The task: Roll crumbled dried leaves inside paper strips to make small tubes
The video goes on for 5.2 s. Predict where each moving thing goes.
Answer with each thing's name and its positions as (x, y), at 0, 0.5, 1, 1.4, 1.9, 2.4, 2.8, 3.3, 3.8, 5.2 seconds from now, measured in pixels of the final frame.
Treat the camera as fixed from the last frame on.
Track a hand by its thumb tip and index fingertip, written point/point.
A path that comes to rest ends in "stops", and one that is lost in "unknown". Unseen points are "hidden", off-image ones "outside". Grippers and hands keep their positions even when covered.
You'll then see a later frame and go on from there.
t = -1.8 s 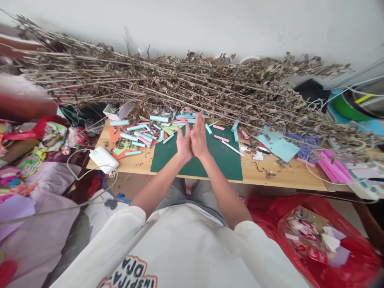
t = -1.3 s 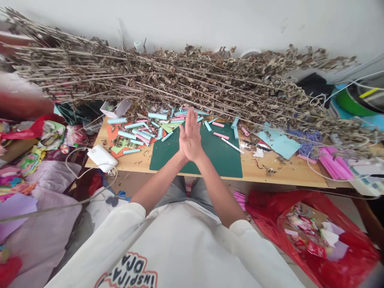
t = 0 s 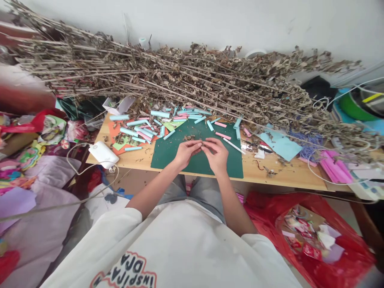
left hand: (202, 145)/(202, 142) (203, 148)/(202, 146) (203, 148)/(201, 144) (203, 150)/(203, 147) (202, 146)/(200, 144) (205, 149)/(203, 145) (204, 148)/(202, 146) (204, 148)/(203, 145) (205, 150)/(202, 147) (207, 148)/(211, 145)
right hand: (204, 146)/(203, 143) (204, 148)/(202, 147) (202, 149)/(202, 147) (203, 150)/(203, 148) (207, 146)/(208, 146) (207, 148)/(206, 144) (205, 148)/(205, 146) (205, 149)/(203, 146) (204, 149)/(203, 144) (213, 148)/(211, 146)

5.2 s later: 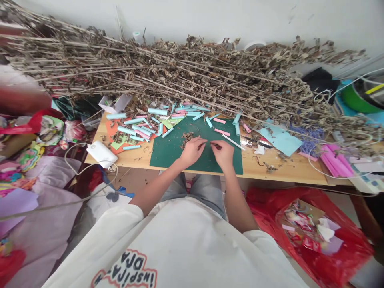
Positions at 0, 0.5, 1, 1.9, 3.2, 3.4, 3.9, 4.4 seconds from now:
crumbled dried leaves: (188, 138) (190, 138) (190, 138) (191, 140) (197, 143) (198, 140) (191, 139) (192, 138)
left hand: (206, 145)/(210, 141) (213, 145)/(211, 143) (213, 145)/(211, 145) (207, 148)/(211, 148) (201, 149)/(199, 134) (195, 144)/(199, 136) (189, 143)/(193, 132) (188, 143)/(191, 136)
right hand: (212, 145)/(210, 143) (213, 147)/(208, 141) (212, 147)/(209, 144) (217, 146)/(213, 144) (217, 142)/(211, 143) (205, 143)/(202, 136) (198, 139)/(195, 138) (200, 138)/(195, 133)

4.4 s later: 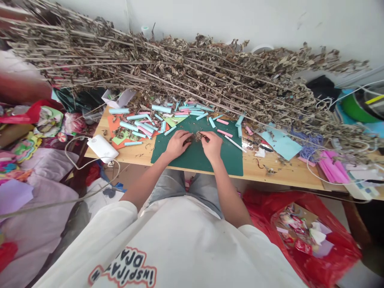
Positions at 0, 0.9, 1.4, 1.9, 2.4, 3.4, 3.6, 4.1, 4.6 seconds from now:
left hand: (190, 142)/(193, 135) (197, 140)/(197, 136) (198, 144)/(198, 139) (197, 141)/(195, 139) (199, 143)/(197, 139) (201, 142)/(199, 140) (196, 139)/(199, 136) (187, 142)/(191, 139) (181, 136)/(184, 133)
right hand: (202, 138)/(198, 133) (197, 142)/(196, 138) (202, 141)/(200, 137) (203, 141)/(203, 137) (204, 140)/(204, 137) (204, 143)/(202, 138) (209, 143)/(204, 139) (194, 141)/(189, 135) (188, 142)/(187, 137)

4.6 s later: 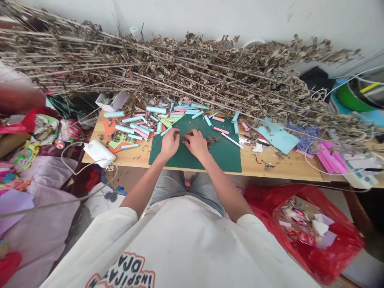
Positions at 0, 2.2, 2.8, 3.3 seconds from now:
crumbled dried leaves: (185, 140) (192, 134) (193, 139) (194, 141)
left hand: (178, 136)/(181, 133) (194, 124)/(199, 118) (197, 151)/(191, 132) (198, 156)/(193, 131)
right hand: (186, 141)/(184, 136) (200, 125)/(205, 108) (216, 134)/(213, 131) (195, 130)/(189, 127)

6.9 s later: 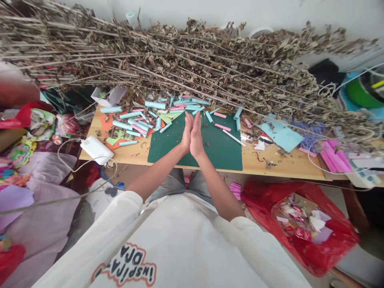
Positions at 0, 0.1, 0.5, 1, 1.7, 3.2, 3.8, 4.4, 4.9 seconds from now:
crumbled dried leaves: hidden hidden (198, 144) (196, 141) (196, 134) stops

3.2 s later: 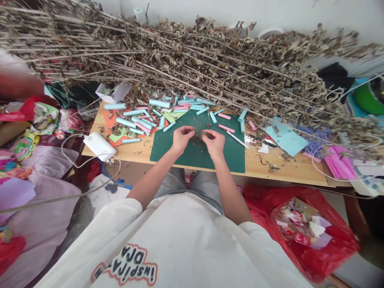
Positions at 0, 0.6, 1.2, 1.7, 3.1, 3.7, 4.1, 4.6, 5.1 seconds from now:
left hand: (195, 132)/(194, 130) (193, 138)/(195, 128) (201, 142)/(201, 130) (195, 133)/(197, 130) (197, 134)/(198, 129) (193, 139)/(199, 132) (195, 135)/(197, 129) stops
right hand: (202, 135)/(202, 131) (210, 133)/(207, 124) (207, 138)/(200, 128) (205, 133)/(205, 129) (205, 134)/(204, 131) (199, 138)/(196, 133) (202, 132)/(201, 130) (208, 133)/(206, 130) (206, 130)/(205, 128)

